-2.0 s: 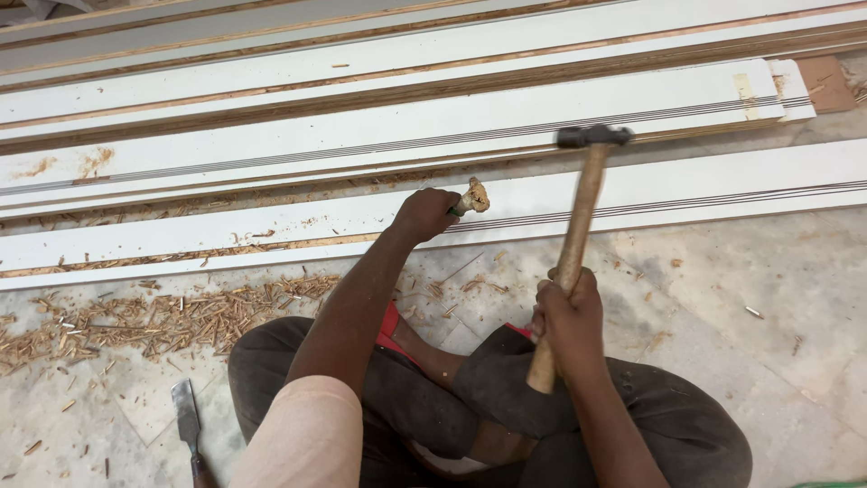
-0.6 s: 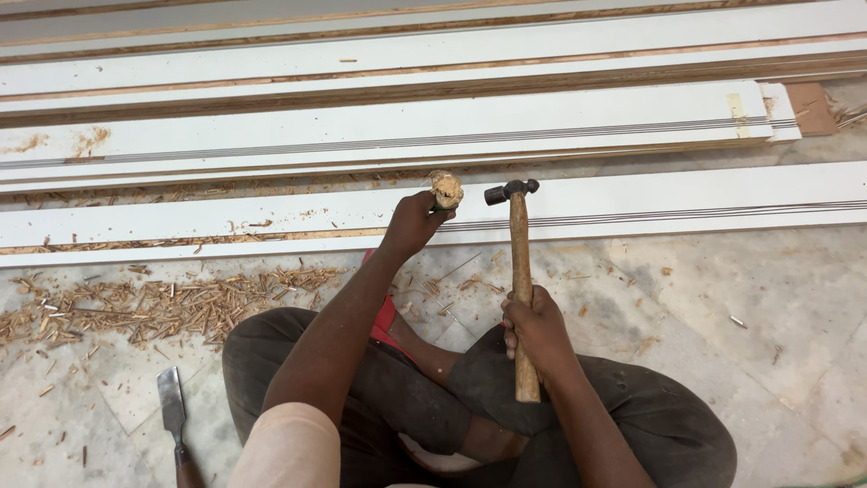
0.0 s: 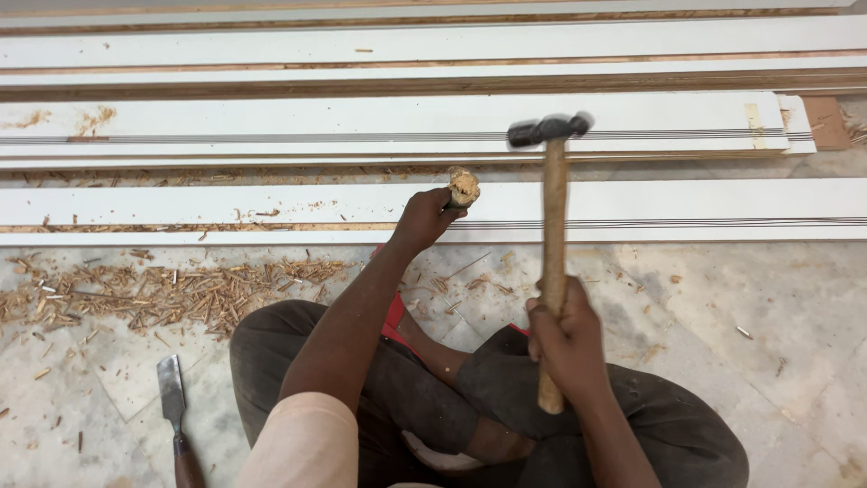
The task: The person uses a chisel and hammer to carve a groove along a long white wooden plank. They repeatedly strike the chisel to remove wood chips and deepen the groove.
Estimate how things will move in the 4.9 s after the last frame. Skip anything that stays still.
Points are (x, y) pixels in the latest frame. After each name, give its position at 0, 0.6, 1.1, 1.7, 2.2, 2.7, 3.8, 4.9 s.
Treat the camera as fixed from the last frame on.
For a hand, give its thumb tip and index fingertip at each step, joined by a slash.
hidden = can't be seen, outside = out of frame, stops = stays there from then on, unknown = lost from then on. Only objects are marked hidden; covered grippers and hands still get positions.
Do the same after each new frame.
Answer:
ball-peen hammer with wooden handle: (554, 251) (645, 199) (577, 250) (546, 272) (575, 259) (607, 254) (547, 270) (499, 317)
chisel with green collar and frayed wooden handle: (454, 199) (458, 203) (476, 201) (475, 206) (477, 209) (460, 209) (470, 205) (271, 274)
left hand: (464, 212)/(447, 211) (468, 214)/(451, 211) (479, 215)/(472, 207) (475, 220)/(474, 210) (472, 221)/(472, 214) (454, 220)/(455, 212) (470, 219)/(466, 208) (285, 277)/(288, 258)
right hand: (536, 306)/(541, 295) (586, 289)/(601, 278) (549, 300)/(558, 290) (535, 302)/(541, 300) (551, 294)/(558, 289) (572, 287)/(578, 280) (533, 297)/(538, 295) (496, 336)/(508, 315)

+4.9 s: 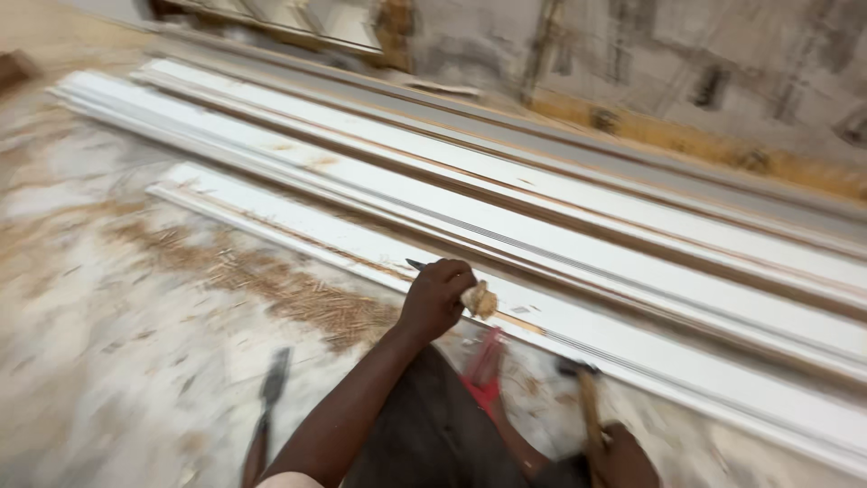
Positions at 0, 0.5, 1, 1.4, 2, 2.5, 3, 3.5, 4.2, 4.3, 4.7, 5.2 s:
ball-peen hammer with wooden handle: (592, 427) hidden hidden hidden hidden (577, 405) (562, 397) (582, 357) stops
chisel with green collar and frayed wooden handle: (454, 287) (79, 455) outside (146, 350) (368, 256) (446, 266) (448, 293) (474, 300) (491, 298) (496, 293) (503, 242) (525, 247)
left hand: (460, 294)/(473, 280) (138, 397)/outside outside (185, 308)/(134, 273) (404, 281)/(410, 242) (461, 276)/(467, 260) (460, 307)/(460, 294) (488, 319)/(490, 300) (503, 303)/(507, 296) (509, 296)/(512, 291) (512, 250)/(516, 234) (535, 255)/(534, 242)
right hand: (589, 441)/(604, 428) (327, 361)/(306, 290) outside (379, 309)/(348, 222) (522, 259)/(534, 240) (570, 382)/(579, 372) (556, 384)/(564, 374) (572, 367)/(583, 319) (576, 338)/(579, 308) (569, 300)/(572, 268) (548, 171)/(537, 146) (554, 160)/(545, 139)

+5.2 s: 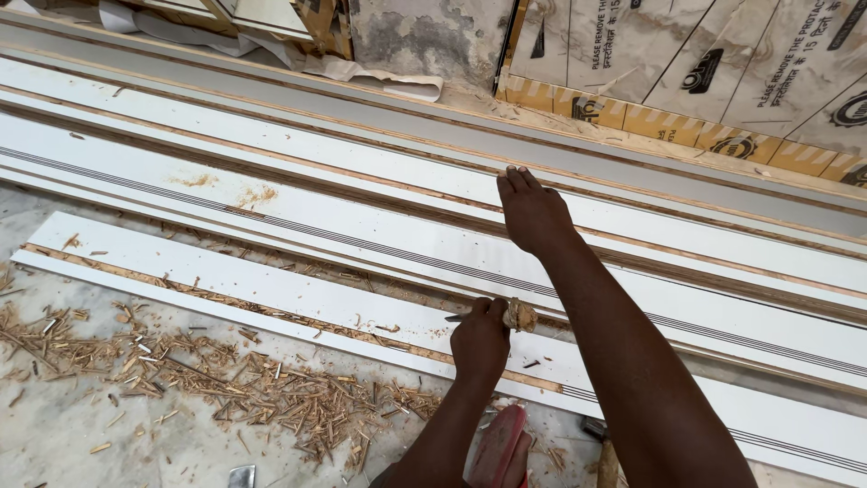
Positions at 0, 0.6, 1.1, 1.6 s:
chisel with green collar and frayed wooden handle: (492, 316) (494, 305) (438, 314) (435, 339)
left hand: (505, 325)/(502, 310) (506, 312)/(495, 294) (432, 294)/(433, 286) (410, 329)/(433, 306)
right hand: (520, 205)/(506, 177) (503, 230)/(514, 186) (510, 299)/(507, 243) (484, 446)/(451, 364)

